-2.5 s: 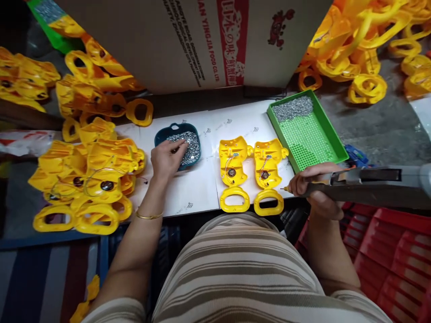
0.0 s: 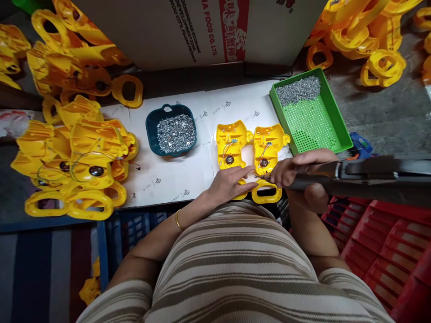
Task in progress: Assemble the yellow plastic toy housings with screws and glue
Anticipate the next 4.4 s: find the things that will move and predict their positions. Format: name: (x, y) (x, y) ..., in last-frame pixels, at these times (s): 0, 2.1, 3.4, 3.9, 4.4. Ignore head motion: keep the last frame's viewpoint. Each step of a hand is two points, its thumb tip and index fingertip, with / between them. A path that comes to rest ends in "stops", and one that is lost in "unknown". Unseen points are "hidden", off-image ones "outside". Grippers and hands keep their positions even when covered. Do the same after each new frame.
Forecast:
grey electric screwdriver: (370, 179) (321, 164) (313, 165) (305, 164) (300, 164)
left hand: (255, 184)/(254, 172) (224, 160)/(229, 160) (186, 135)/(186, 135) (228, 173)/(229, 170) (232, 176)/(234, 174)
right hand: (311, 190)/(303, 164) (333, 170)/(313, 151) (264, 179)/(258, 159) (260, 183)/(253, 158) (258, 180)/(252, 160)

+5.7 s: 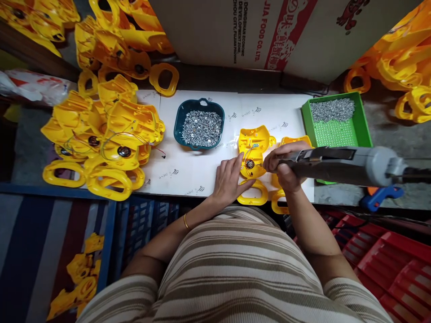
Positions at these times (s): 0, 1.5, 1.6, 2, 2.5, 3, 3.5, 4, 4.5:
grey electric screwdriver: (337, 165) (382, 190) (382, 189) (387, 192) (372, 192) (366, 192) (377, 190) (352, 168) (338, 159)
left hand: (255, 181)/(243, 153) (258, 182)/(259, 174) (259, 184)/(262, 173) (256, 181)/(256, 179) (258, 182)/(256, 183) (258, 182)/(256, 184) (260, 184)/(255, 165) (258, 184)/(243, 153) (258, 185)/(243, 153)
right hand: (278, 168)/(277, 153) (319, 194)/(311, 173) (326, 193)/(316, 174) (332, 198)/(321, 177) (313, 198)/(305, 177) (307, 196)/(301, 179) (322, 192)/(312, 171) (289, 170)/(289, 153) (278, 167)/(278, 155)

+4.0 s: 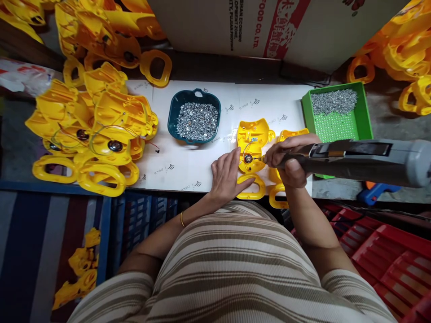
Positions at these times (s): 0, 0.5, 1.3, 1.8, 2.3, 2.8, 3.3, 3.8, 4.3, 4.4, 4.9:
grey electric screwdriver: (354, 161) (339, 153) (376, 186) (370, 186) (366, 185) (362, 182) (352, 162) (341, 158) (391, 160) (392, 166) (420, 202)
yellow toy housing with ring handle: (251, 156) (252, 156) (252, 155) (253, 155) (253, 155) (253, 154) (252, 156) (254, 156) (260, 160) (268, 163) (268, 162)
left hand: (256, 179)/(240, 147) (256, 180)/(241, 147) (256, 173)/(257, 171) (258, 175)/(252, 175) (258, 174)/(253, 174) (259, 175)/(256, 172) (257, 177)/(239, 146) (256, 174)/(241, 146) (261, 176)/(248, 149) (267, 181)/(256, 154) (206, 127)/(206, 121)
right hand: (287, 164)/(288, 146) (275, 161)/(276, 148) (322, 192)/(315, 170) (313, 193)/(306, 169) (311, 193)/(305, 171) (306, 190)/(298, 168) (291, 165)/(290, 147) (275, 164)/(275, 155) (310, 172)/(316, 141) (342, 176)/(351, 148) (387, 208)/(391, 183)

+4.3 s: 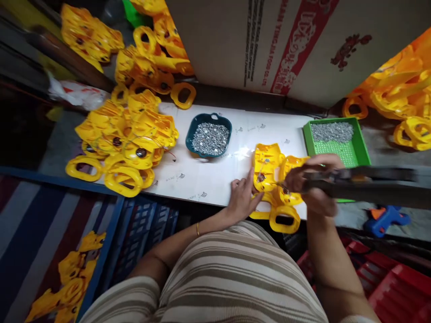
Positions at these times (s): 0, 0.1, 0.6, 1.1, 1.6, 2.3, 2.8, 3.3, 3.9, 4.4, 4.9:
grey electric screwdriver: (370, 183) (374, 189) (403, 222) (392, 226) outside (424, 216) (368, 235) (356, 232) (362, 229) (349, 220) (350, 210)
yellow toy housing with ring handle: (264, 177) (272, 181) stops
left hand: (264, 193)/(254, 166) (270, 199)/(261, 171) (218, 143)/(219, 138) (221, 140)/(218, 134) (223, 136)/(220, 134) (246, 167)/(248, 159) (268, 201)/(277, 188) (267, 202)/(276, 190) (268, 203)/(270, 183) (266, 197)/(269, 194) (268, 197)/(257, 166)
right hand: (306, 189)/(311, 163) (334, 195)/(340, 171) (375, 227)/(375, 204) (373, 233)/(374, 209) (366, 202)/(375, 192) (379, 198)/(381, 192) (340, 237)/(337, 215) (330, 232)/(326, 211) (335, 231)/(330, 204) (327, 225)/(323, 204) (323, 208)/(324, 191)

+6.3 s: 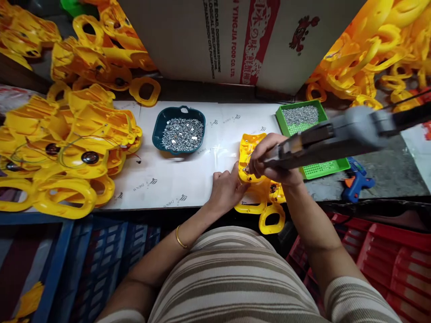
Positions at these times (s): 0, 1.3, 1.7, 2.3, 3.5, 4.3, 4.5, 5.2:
grey electric screwdriver: (323, 142) (397, 169) stops
yellow toy housing with ring handle: (250, 168) (236, 148) stops
yellow toy housing with ring handle: (275, 192) (259, 183) (254, 182) (262, 183) (253, 181) (251, 183) (250, 181) (240, 180)
blue hot glue gun: (357, 181) (361, 186) (382, 195) hidden (317, 201) (316, 201) (322, 202) (301, 161)
left hand: (250, 183)/(244, 170) (225, 186)/(233, 191) (229, 187)/(238, 181) (271, 199)/(272, 163) (275, 196)/(276, 161) (275, 196)/(277, 161) (275, 197)/(275, 162) (266, 156)/(266, 122)
right hand: (265, 177)/(256, 159) (375, 195)/(378, 194) (364, 194)/(372, 197) unknown

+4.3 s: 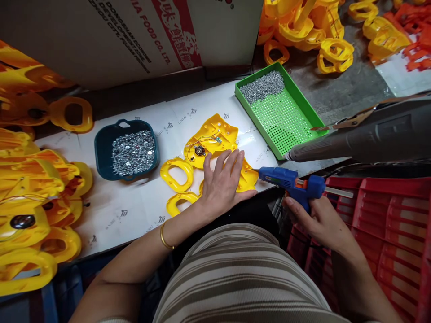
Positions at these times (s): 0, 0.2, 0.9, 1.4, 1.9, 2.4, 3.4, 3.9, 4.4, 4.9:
yellow toy housing with ring handle: (224, 185) (223, 184) (212, 185) (212, 185) (212, 185) (212, 185) (212, 185) (212, 185) (212, 185) (211, 189)
blue hot glue gun: (294, 184) (299, 185) (269, 148) (268, 145) (269, 144) (269, 142) (411, 209) (376, 186) (337, 162) (337, 162)
left hand: (254, 190)/(244, 153) (254, 191)/(243, 154) (233, 149)/(220, 112) (234, 151)/(222, 113) (234, 151)/(223, 112) (234, 151)/(223, 111) (232, 148)/(220, 111) (208, 154)/(197, 134) (183, 165)/(186, 159) (199, 190)/(197, 180)
right hand: (284, 200)/(290, 210) (292, 202)/(288, 209) (259, 161)/(256, 159) (256, 157)/(254, 158) (258, 156)/(256, 163) (258, 153)/(258, 164) (395, 214)/(365, 193) unknown

